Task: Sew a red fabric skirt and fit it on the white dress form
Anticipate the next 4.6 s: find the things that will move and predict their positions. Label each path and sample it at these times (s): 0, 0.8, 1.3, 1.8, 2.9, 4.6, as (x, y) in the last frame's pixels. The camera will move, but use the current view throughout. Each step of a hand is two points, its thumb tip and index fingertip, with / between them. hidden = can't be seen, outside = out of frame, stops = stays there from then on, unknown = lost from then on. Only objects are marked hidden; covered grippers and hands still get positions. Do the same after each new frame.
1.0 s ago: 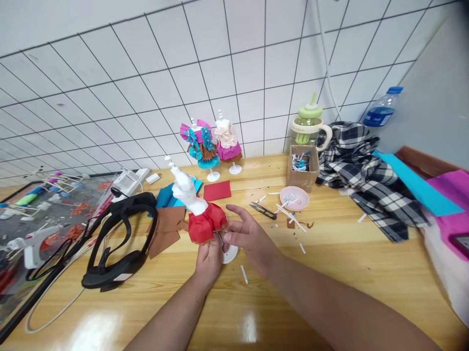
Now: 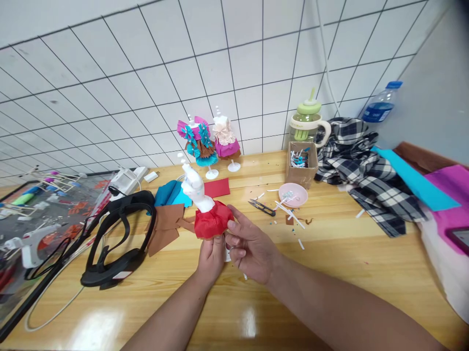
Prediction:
left hand: (222, 232)/(229, 239) (220, 231)/(229, 240) (224, 233)/(227, 241) (226, 235)/(230, 240) (231, 236)/(227, 234) (231, 237)/(228, 239)
right hand: (227, 224)/(229, 207) (226, 227)/(229, 222) (227, 230)/(233, 230) (235, 228)/(240, 234) (221, 225)/(223, 230) (222, 233)/(228, 236)

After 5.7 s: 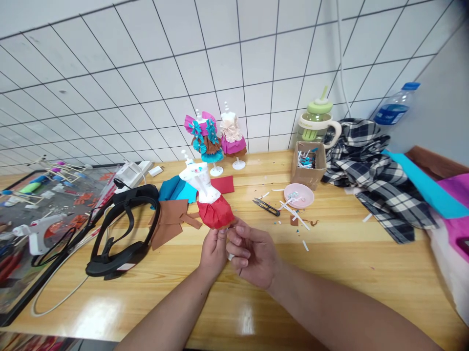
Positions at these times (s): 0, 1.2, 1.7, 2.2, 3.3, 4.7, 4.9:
white dress form with red skirt: (210, 199) (219, 204) (207, 199) (228, 175) (239, 171) stops
red fabric piece: (223, 185) (223, 185) (223, 185) (223, 185) (214, 183) (218, 258) (220, 276)
black thread snips: (267, 207) (267, 207) (267, 207) (267, 207) (273, 213) (280, 237) (260, 264)
left hand: (225, 228)/(231, 229) (234, 234)/(238, 244) (225, 221)/(226, 223) (236, 197)/(237, 196) (198, 191)/(200, 187) (224, 225)/(222, 216) (237, 225)/(234, 216)
right hand: (236, 231)/(235, 229) (245, 237)/(244, 229) (256, 229)/(250, 222) (270, 222)/(262, 215) (276, 214)/(269, 212) (275, 222)/(265, 211) (248, 239)/(249, 229)

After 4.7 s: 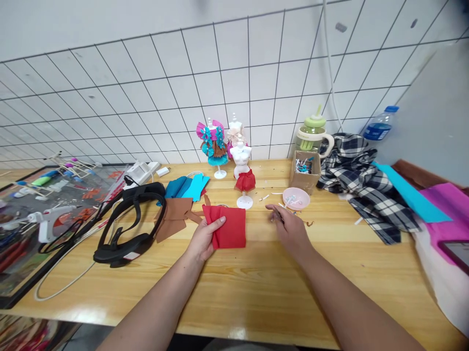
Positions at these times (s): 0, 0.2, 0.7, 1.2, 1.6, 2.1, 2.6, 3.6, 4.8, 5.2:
red fabric piece: (228, 227) (232, 230) (236, 241) (243, 247) (241, 261) (233, 243) (234, 242) (234, 247) (235, 252) (235, 243)
black thread snips: (278, 214) (261, 230) (266, 227) (275, 231) (270, 228) (270, 221) (268, 222) (265, 224) (267, 225) (266, 219)
left hand: (227, 219)/(225, 212) (239, 219)/(236, 212) (238, 223)/(238, 217) (238, 234)/(240, 220) (230, 241)/(248, 231) (232, 242)/(236, 237) (234, 247)/(249, 234) (245, 247)/(251, 232) (247, 242)/(250, 230) (236, 223)/(238, 220)
right hand: (274, 218)/(265, 209) (249, 231)/(249, 224) (251, 225)/(254, 223) (267, 222)/(270, 217) (258, 228)/(261, 225) (265, 220)/(265, 210) (255, 235)/(255, 218) (260, 229)/(264, 215) (262, 225)/(266, 210) (274, 217)/(268, 215)

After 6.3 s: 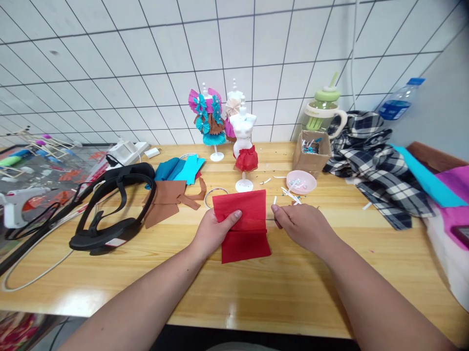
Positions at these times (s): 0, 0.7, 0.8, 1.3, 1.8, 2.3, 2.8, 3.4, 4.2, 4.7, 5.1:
left hand: (242, 210)/(241, 208) (242, 210)/(241, 209) (243, 211)/(242, 209) (243, 211)/(242, 210) (243, 211)/(242, 210) (243, 211)/(242, 209) (244, 211)/(244, 210) (251, 223)/(246, 210) stops

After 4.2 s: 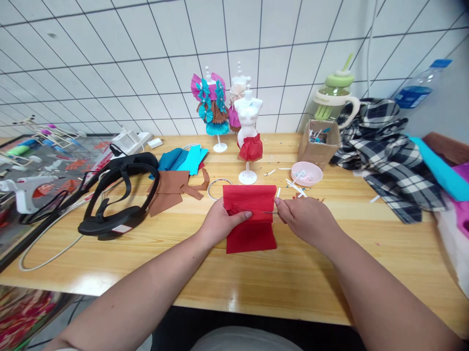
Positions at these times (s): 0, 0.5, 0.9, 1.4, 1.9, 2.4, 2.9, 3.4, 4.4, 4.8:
right hand: (277, 201)/(284, 219) (275, 203)/(284, 219) (275, 203)/(282, 219) (274, 203)/(282, 222) (275, 203)/(284, 221) (273, 204)/(282, 220) (273, 204)/(282, 220) (272, 204)/(281, 221) stops

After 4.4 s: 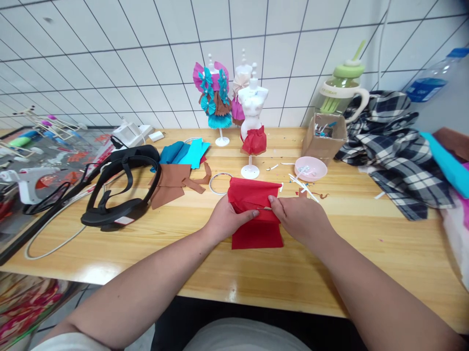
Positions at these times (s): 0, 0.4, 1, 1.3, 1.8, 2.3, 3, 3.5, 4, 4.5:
left hand: (261, 212)/(255, 198) (261, 212)/(257, 199) (263, 214)/(259, 204) (264, 214)/(261, 206) (264, 214)/(261, 203) (264, 215)/(262, 203) (265, 218)/(262, 201) stops

